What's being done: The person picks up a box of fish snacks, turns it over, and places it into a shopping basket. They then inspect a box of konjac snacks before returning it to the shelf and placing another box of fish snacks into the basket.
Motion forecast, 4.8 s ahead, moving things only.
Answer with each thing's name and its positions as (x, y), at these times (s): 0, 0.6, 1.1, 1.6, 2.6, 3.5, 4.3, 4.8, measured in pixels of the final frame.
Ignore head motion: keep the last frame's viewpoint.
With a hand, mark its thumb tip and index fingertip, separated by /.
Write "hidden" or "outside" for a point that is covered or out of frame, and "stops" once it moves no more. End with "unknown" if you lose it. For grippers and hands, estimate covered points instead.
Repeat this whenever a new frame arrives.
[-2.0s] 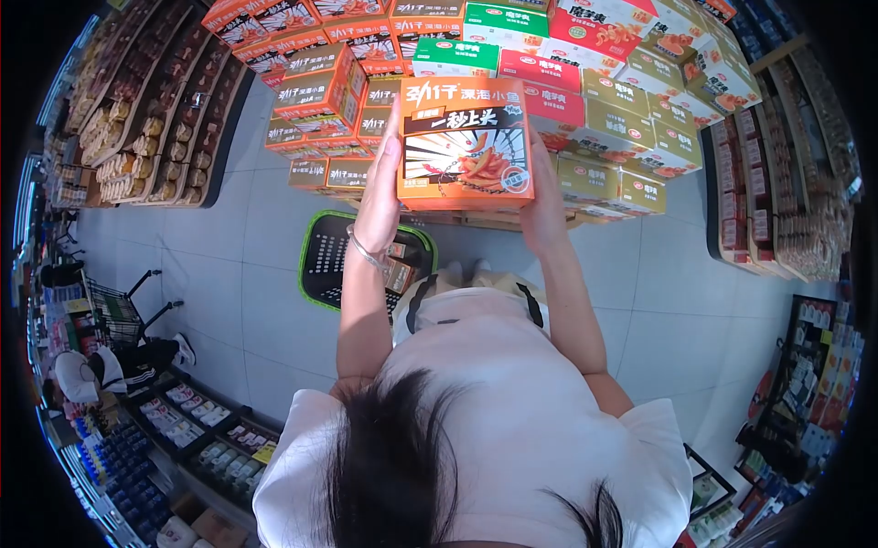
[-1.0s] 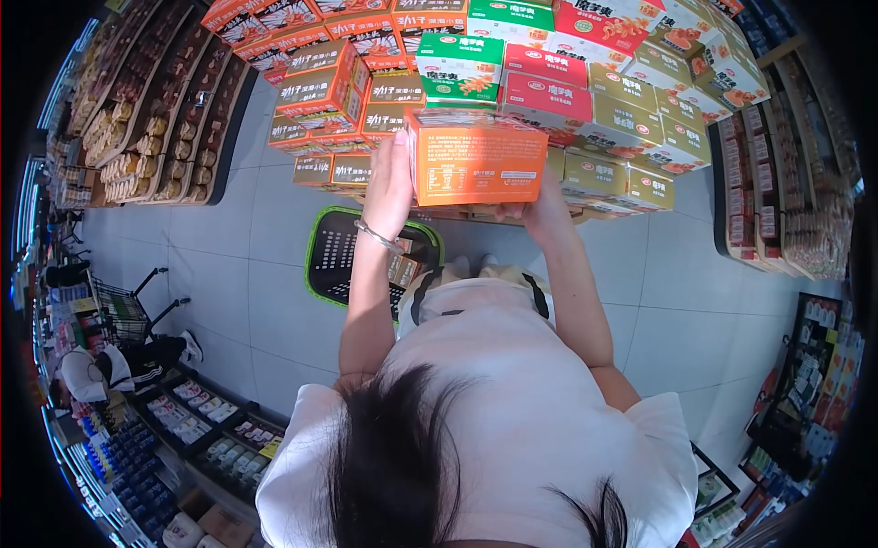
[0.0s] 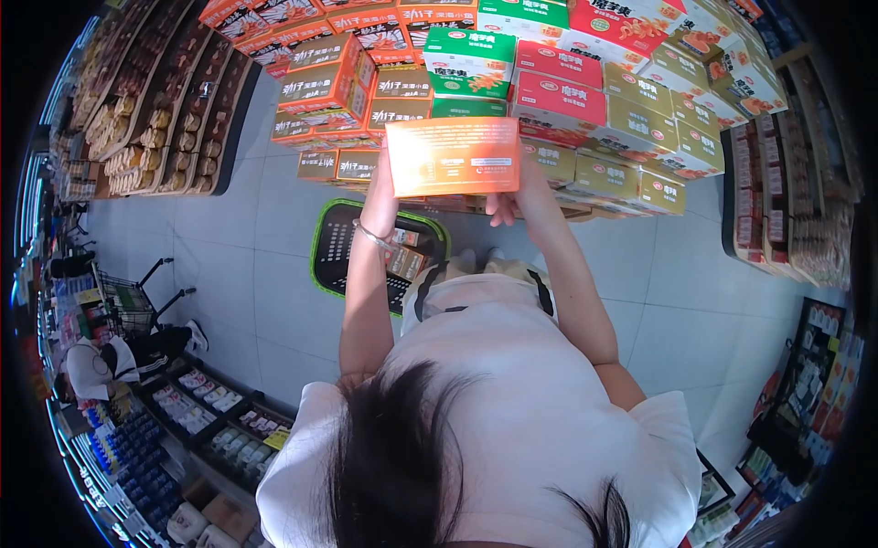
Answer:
orange fish snack box: (454, 156) (449, 149) (449, 152) (447, 164) (450, 175) (462, 173) (455, 167) (455, 163)
left hand: (379, 144)/(411, 140) (376, 134)/(408, 128) (373, 138)/(405, 132) (370, 151)/(401, 144) (366, 163)/(397, 156) (381, 159)/(413, 149) unknown
right hand: (510, 144)/(487, 170) (504, 135)/(480, 158) (504, 134)/(476, 159) (489, 158)/(474, 172) (488, 173)/(472, 180) (508, 162)/(487, 173) (499, 157)/(479, 164) (498, 154)/(478, 167)

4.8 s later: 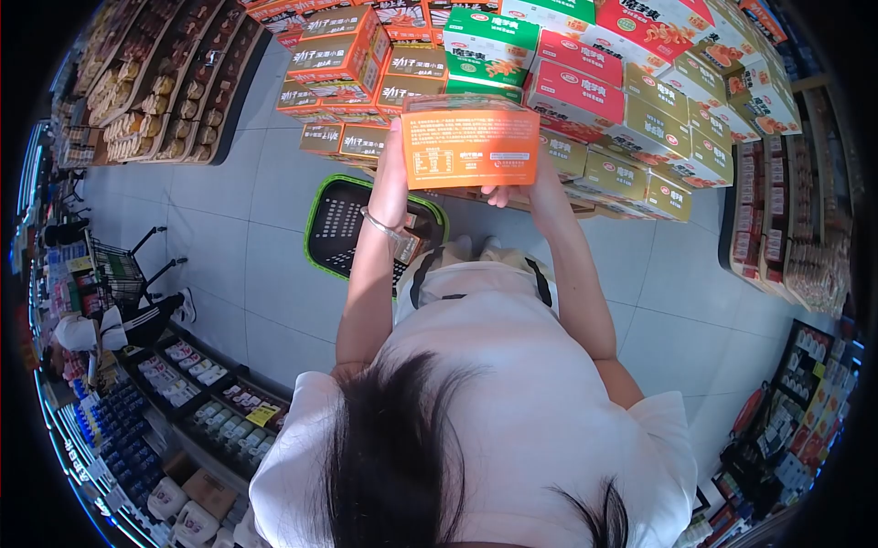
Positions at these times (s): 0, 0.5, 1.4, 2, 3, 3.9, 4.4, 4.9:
orange fish snack box: (471, 144) (474, 141) (487, 150) (506, 155) (512, 162) (505, 148) (481, 146) (467, 150)
left hand: (391, 125)/(423, 119) (395, 119)/(429, 111) (428, 128)/(441, 110) (435, 122)/(460, 114) (451, 137)/(460, 123) (424, 118)/(460, 120) (399, 124)/(437, 123) (384, 129)/(422, 123)
right hand: (517, 139)/(493, 150) (524, 134)/(498, 145) (537, 144)/(508, 154) (561, 154)/(526, 160) (564, 163)/(532, 172) (554, 152)/(531, 155) (555, 133)/(508, 155) (527, 140)/(497, 149)

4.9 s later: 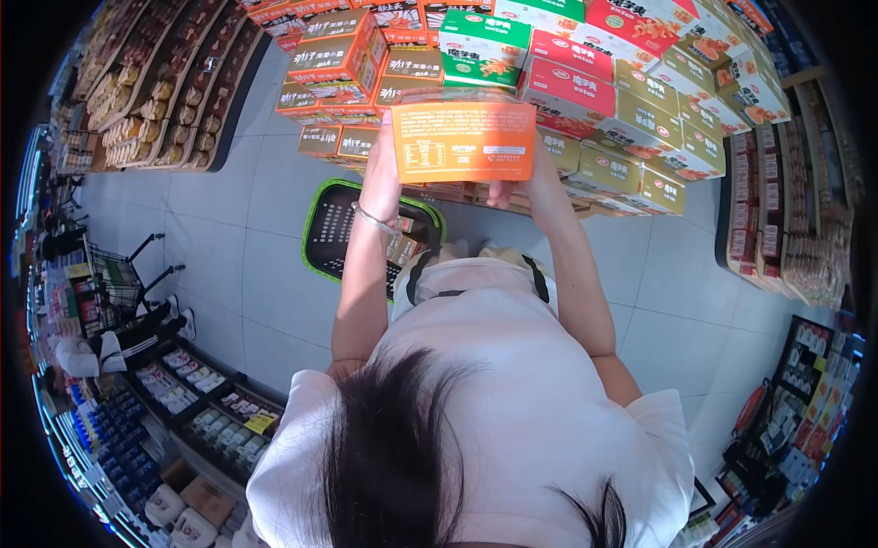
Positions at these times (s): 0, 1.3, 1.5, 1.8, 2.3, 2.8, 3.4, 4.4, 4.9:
orange fish snack box: (464, 138) (480, 138) (480, 134) (479, 129) (475, 123) (470, 124) (462, 135) (478, 114) (479, 115)
left hand: (384, 119)/(420, 116) (402, 112)/(429, 111) (400, 111)/(426, 108) (399, 109)/(426, 108) (392, 108)/(417, 105) (389, 106)/(413, 93) (397, 112)/(403, 83) (390, 123)/(427, 112) (445, 135)/(439, 106)
right hand: (521, 127)/(493, 138) (528, 132)/(501, 144) (532, 127)/(498, 147) (527, 124)/(497, 141) (531, 118)/(491, 138) (542, 122)/(500, 122) (541, 117)/(517, 95) (529, 131)/(536, 89) (527, 131)/(530, 92)

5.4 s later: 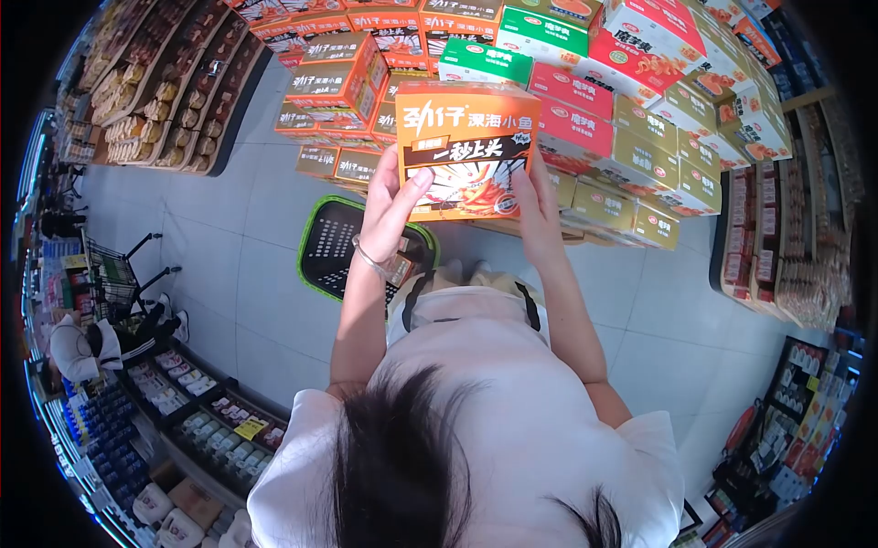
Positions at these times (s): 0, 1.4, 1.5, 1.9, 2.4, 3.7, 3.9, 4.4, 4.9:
orange fish snack box: (466, 153) (490, 163) (484, 164) (467, 167) (434, 177) (382, 268) (380, 266) (386, 258) (386, 245)
left hand: (428, 173)/(423, 141) (449, 211)/(440, 147) (443, 214)/(433, 151) (422, 223)/(409, 160) (381, 233)/(380, 179) (377, 280)/(378, 279) (374, 275)/(376, 276) (389, 261)/(383, 273) (396, 246)/(383, 260)
right hand: (516, 170)/(524, 131) (526, 168)/(489, 153) (520, 167)/(481, 153) (509, 174)/(472, 158) (492, 181)/(452, 171) (386, 256)/(396, 255) (382, 253)/(390, 255) (400, 252)/(408, 251) (414, 255)/(418, 255)

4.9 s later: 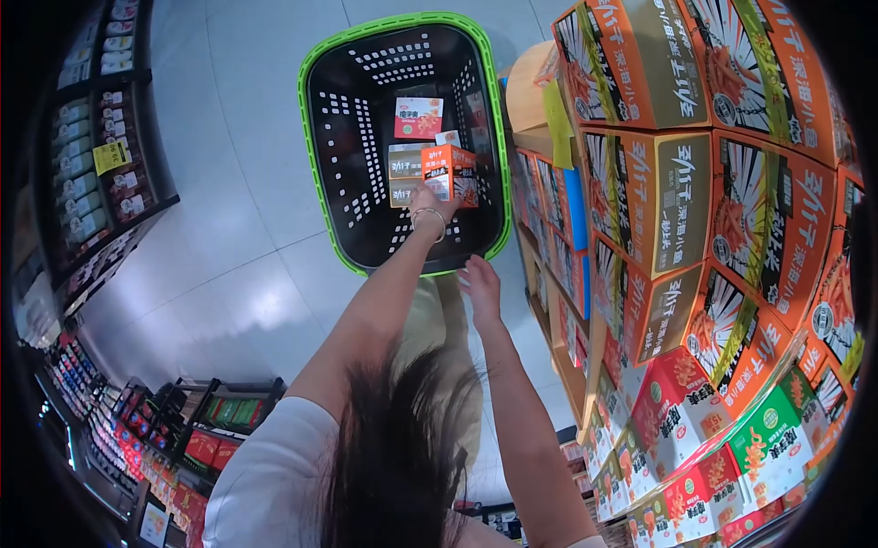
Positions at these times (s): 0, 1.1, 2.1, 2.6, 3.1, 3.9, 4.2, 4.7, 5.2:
orange fish snack box: (450, 177) (458, 199) stops
green and white konjac snack box: (775, 436) (775, 436) (775, 436) (775, 436) (783, 430) (781, 384) (781, 405) (756, 470) (635, 500)
left hand: (460, 200)/(423, 187) (454, 232)/(449, 214) (522, 444)/(531, 430) outside unknown
right hand: (471, 262)/(471, 256) (471, 300)/(472, 292) (527, 427)/(520, 416) (569, 532)/(562, 513) unknown

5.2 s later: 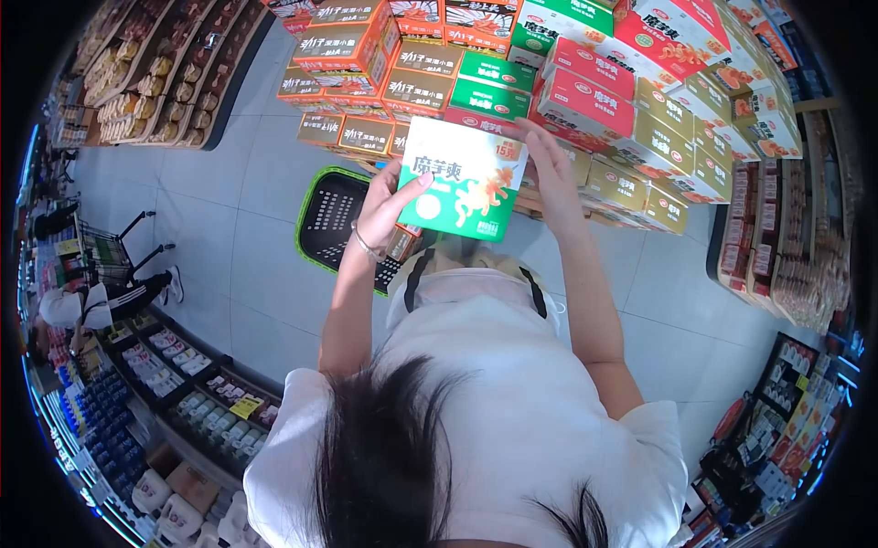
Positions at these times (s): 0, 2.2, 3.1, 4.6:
green and white konjac snack box: (460, 178) hidden (496, 139) (494, 145)

